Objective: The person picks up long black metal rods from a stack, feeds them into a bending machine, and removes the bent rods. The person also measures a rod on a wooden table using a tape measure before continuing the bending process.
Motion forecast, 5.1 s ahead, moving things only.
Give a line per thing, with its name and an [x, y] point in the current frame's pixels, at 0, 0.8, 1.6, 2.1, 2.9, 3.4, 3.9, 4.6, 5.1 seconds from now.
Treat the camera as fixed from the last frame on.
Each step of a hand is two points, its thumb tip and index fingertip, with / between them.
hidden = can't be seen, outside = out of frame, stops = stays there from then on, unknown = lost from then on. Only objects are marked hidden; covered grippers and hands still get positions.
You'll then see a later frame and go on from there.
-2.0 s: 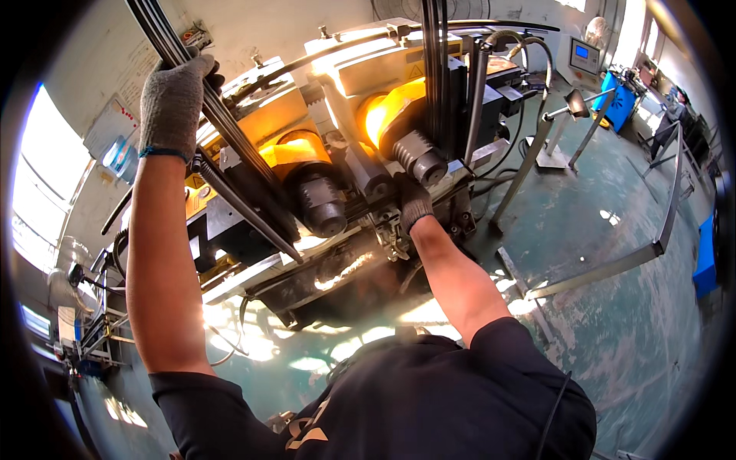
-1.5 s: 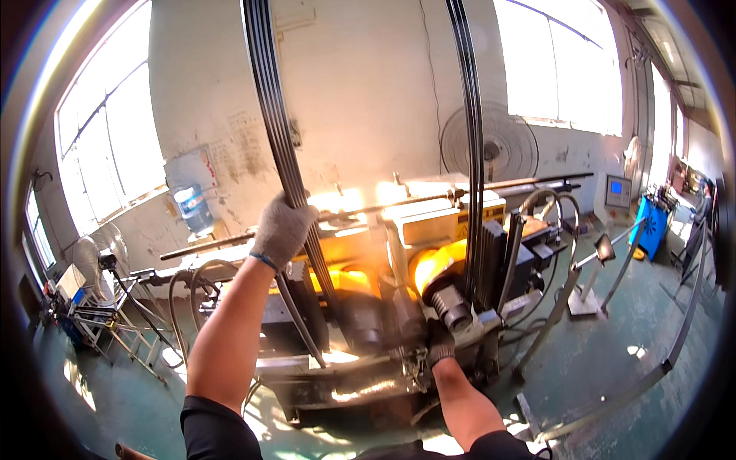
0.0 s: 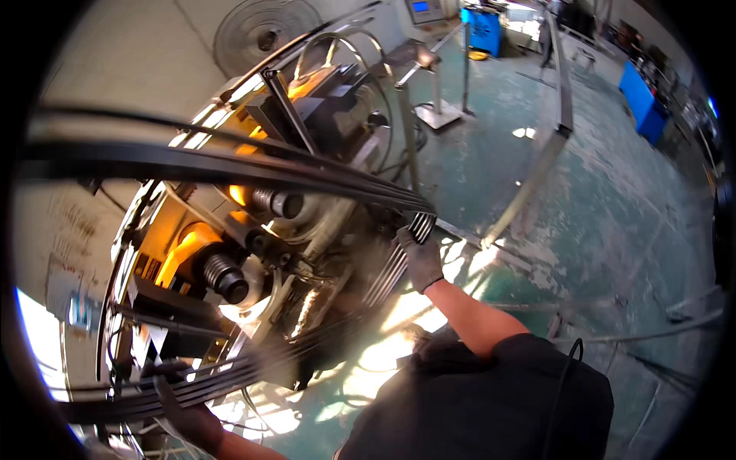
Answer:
bundle of bent black rods: [393, 270] [561, 114] [587, 153] hidden hidden hidden hidden hidden hidden
U-shaped black metal rod: hidden hidden hidden [414, 382] outside outside outside hidden hidden
left hand: [157, 371]/[154, 352] [450, 306]/[453, 302] [433, 369]/[432, 367] [430, 443]/[428, 441] outside outside unknown
right hand: [408, 228]/[403, 239] [586, 123]/[587, 120] [564, 119]/[563, 108] [425, 378]/[419, 374] outside outside outside unknown

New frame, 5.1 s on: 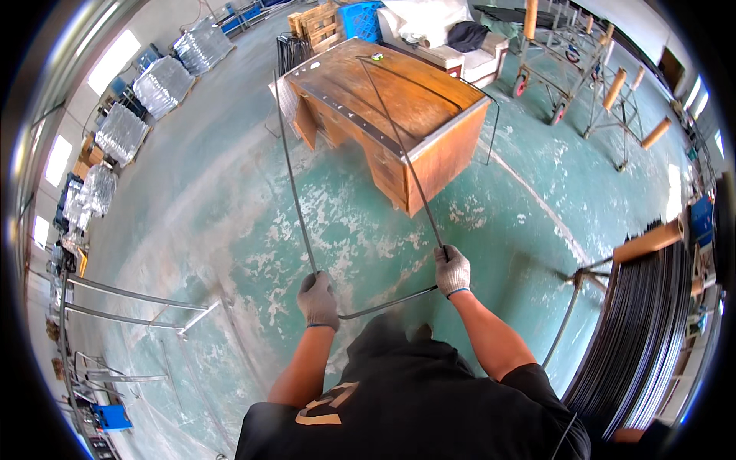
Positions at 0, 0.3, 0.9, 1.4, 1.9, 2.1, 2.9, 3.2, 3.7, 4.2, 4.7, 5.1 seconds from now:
U-shaped black metal rod: [389, 304] [391, 224] [411, 145] [421, 110] [418, 111] [416, 112] [420, 108] [419, 110] [420, 108] [422, 106] [414, 108] [415, 128]
U-shaped black metal rod: [477, 98] [477, 98] [477, 98] [446, 134] [451, 102] [456, 90] [499, 72] [523, 59] [516, 97] [491, 100] [469, 83] [469, 83]
left hand: [320, 270]/[321, 273] [327, 205]/[329, 210] [356, 136]/[358, 139] [383, 95]/[385, 102] [377, 94]/[377, 100] [374, 94]/[374, 99] [381, 84]/[384, 88] [381, 87]/[383, 89] [380, 82]/[382, 87] [384, 81]/[384, 87] [371, 87]/[371, 94] [366, 96]/[367, 101]
right hand: [439, 248]/[441, 250] [423, 175]/[426, 179] [440, 112]/[442, 108] [437, 97]/[438, 101] [445, 66]/[442, 71] [456, 54]/[452, 58] [504, 41]/[502, 45] [511, 36]/[507, 32] [502, 58]/[499, 57] [462, 82]/[458, 78] [466, 88]/[466, 81] [418, 119]/[421, 123]

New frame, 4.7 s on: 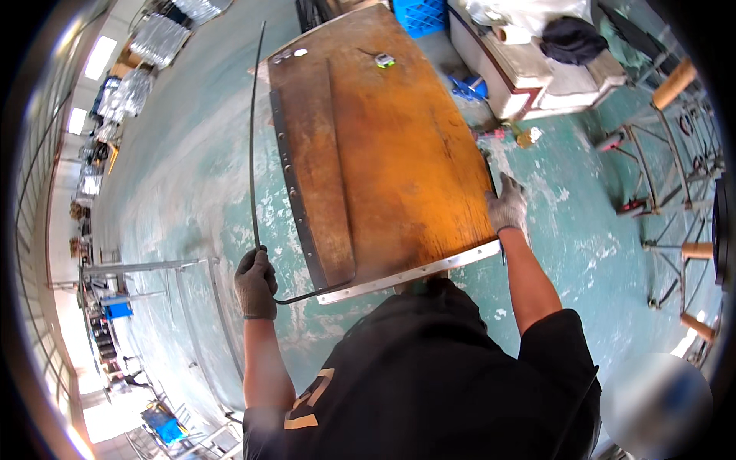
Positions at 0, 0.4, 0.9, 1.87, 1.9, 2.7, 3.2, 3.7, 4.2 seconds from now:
U-shaped black metal rod: [316, 293] [327, 290] [388, 266] [393, 272] [392, 273] [396, 271] [394, 271] [391, 272] [351, 225]
left hand: [260, 251]/[267, 250] [261, 249]/[269, 247] [330, 244]/[329, 241] [367, 284]/[367, 283] [367, 284]/[367, 284] [369, 285]/[368, 284] [370, 287]/[367, 283] [364, 283]/[365, 282] [368, 239]/[371, 226]
right hand: [495, 190]/[504, 175] [372, 236]/[383, 234] [427, 207]/[433, 197] [431, 251]/[440, 239] [431, 251]/[440, 240] [433, 250]/[445, 244] [434, 250]/[444, 244] [432, 251]/[443, 245] [365, 281]/[373, 269]

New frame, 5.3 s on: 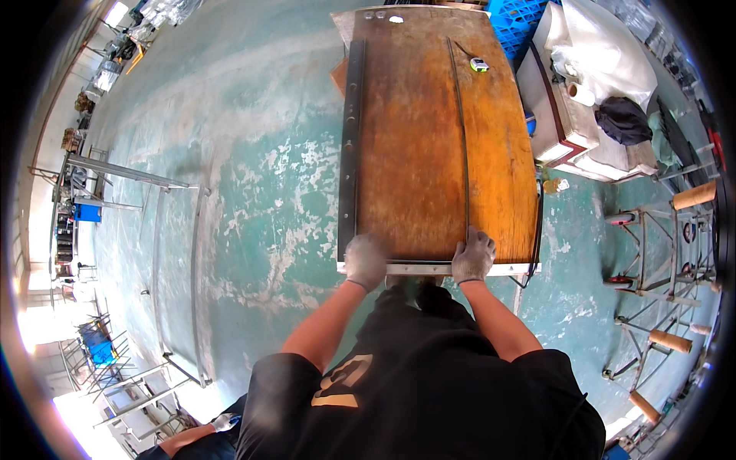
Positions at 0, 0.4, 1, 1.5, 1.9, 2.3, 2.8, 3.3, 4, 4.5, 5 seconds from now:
U-shaped black metal rod: [414, 261] [405, 264] [378, 256] [386, 248] [449, 127] stops
green and silver tape measure: [480, 64] [480, 64] [480, 64] [480, 64] [480, 64] [480, 64] [454, 34] [343, 28] [320, 27] [330, 50] [341, 46]
left hand: [380, 256]/[382, 245] [386, 271]/[388, 265] [352, 254]/[353, 246] [263, 212]/[267, 208] [264, 168]/[269, 166] [294, 82]/[299, 81] [332, 33]/[343, 23] [344, 38]/[361, 32] [320, 50]/[315, 54] [335, 54]/[329, 60] [346, 52]/[340, 59]
right hand: [463, 240]/[467, 235] [420, 270]/[424, 264] [404, 276]/[412, 266] [434, 266]/[443, 264] [440, 213]/[455, 212] [487, 81]/[499, 71] [452, 43]/[467, 45] [346, 34]/[349, 40] [454, 36]/[454, 41] [453, 76]/[480, 76] [454, 79]/[481, 77]

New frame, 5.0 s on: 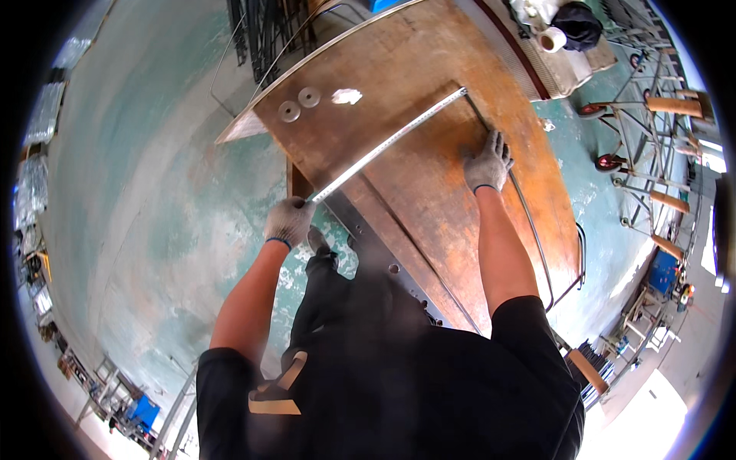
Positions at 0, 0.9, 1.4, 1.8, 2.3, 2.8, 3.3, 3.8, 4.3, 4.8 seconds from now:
U-shaped black metal rod: [547, 308] [547, 308] [551, 329] [459, 400] [374, 439] [370, 447] [357, 452] outside outside outside
green and silver tape measure: [304, 207] [306, 195] [325, 151] [328, 188] [335, 247] hidden hidden hidden hidden hidden
left hand: [311, 204]/[306, 210] [315, 192]/[309, 195] [335, 150]/[321, 143] [339, 159]/[338, 140] [424, 307]/[437, 295] [406, 426]/[410, 424] outside outside stops
right hand: [467, 149]/[497, 131] [470, 148]/[499, 131] [506, 153]/[508, 155] [636, 392]/[655, 377] outside outside outside outside outside outside

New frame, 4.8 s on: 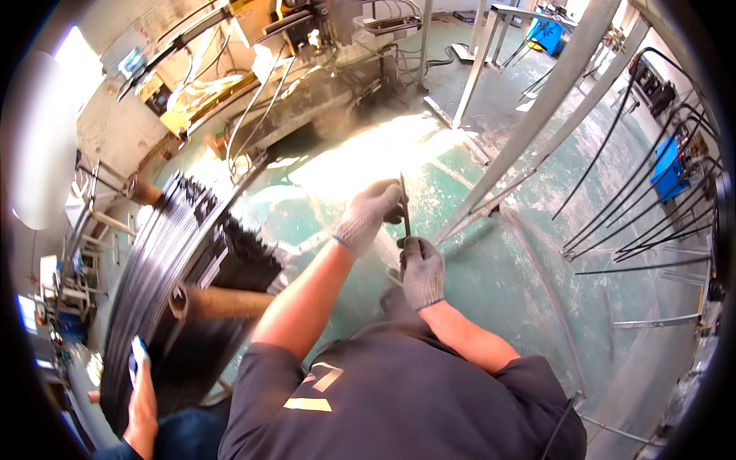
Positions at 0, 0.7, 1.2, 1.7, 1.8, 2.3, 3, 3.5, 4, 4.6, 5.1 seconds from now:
U-shaped black metal rod: [406, 219] [431, 30] [503, 8] hidden hidden hidden hidden hidden hidden [547, 14] [547, 14]
bundle of straight black rods: hidden hidden hidden hidden hidden [202, 109] [173, 160] [171, 151] [189, 195] [238, 85] [254, 15]
left hand: [397, 185]/[400, 186] [377, 112]/[378, 115] [334, 111]/[336, 110] [323, 78]/[323, 85] [303, 70]/[301, 77] [309, 117]/[268, 173] [272, 202]/[270, 212] [224, 198]/[226, 193] [213, 204]/[217, 201] [174, 151]/[179, 148] [191, 70]/[196, 67]
right hand: [410, 236]/[401, 244] [439, 53]/[444, 61] [514, 21]/[520, 26] [448, 4]/[457, 2] [392, 17]/[390, 14] [252, 21]/[221, 41] [247, 184]/[248, 185] [265, 127]/[273, 120] [325, 101]/[323, 97] [383, 58]/[385, 52] [356, 39]/[352, 41]

